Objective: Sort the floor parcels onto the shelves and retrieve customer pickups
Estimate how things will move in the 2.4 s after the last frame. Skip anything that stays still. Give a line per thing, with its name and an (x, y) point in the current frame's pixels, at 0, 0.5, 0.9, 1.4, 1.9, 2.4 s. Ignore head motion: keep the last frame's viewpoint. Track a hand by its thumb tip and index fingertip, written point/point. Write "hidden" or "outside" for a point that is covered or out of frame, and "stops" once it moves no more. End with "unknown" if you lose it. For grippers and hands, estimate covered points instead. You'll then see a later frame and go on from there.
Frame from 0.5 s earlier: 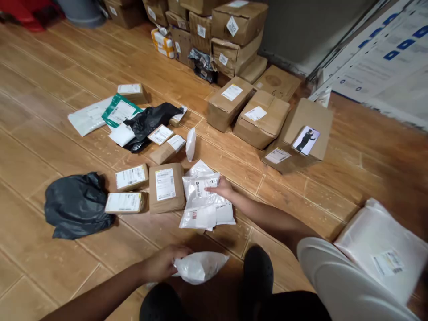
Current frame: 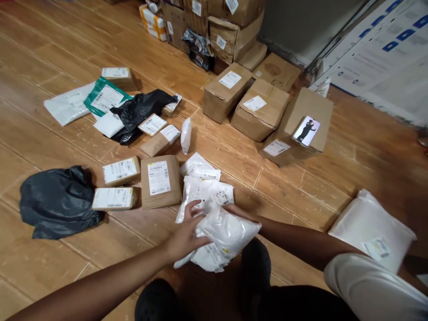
bunch of white plastic mailers: (221, 235) (218, 233) (205, 243) (203, 260) (184, 257) (181, 253)
left hand: (211, 242)/(212, 228) (200, 229)/(206, 217) (179, 247)/(186, 239) (188, 256)/(190, 248) (178, 247)/(181, 240) (177, 249)/(176, 248)

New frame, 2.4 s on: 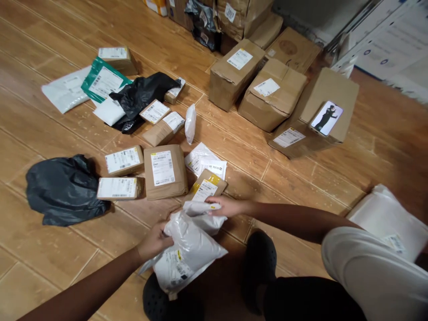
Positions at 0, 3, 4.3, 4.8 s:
bunch of white plastic mailers: (187, 252) (141, 209) (139, 201) (135, 214)
left hand: (182, 241)/(181, 240) (128, 195)/(137, 185) (117, 196)/(133, 187) (125, 203)/(137, 194)

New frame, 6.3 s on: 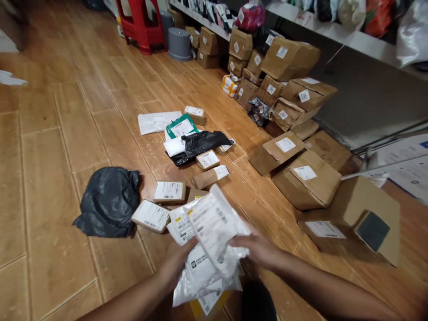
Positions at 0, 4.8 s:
bunch of white plastic mailers: (204, 250) outside
small white pouch: (235, 252) outside
left hand: (199, 235)/(197, 226) outside
right hand: (234, 238)/(228, 219) outside

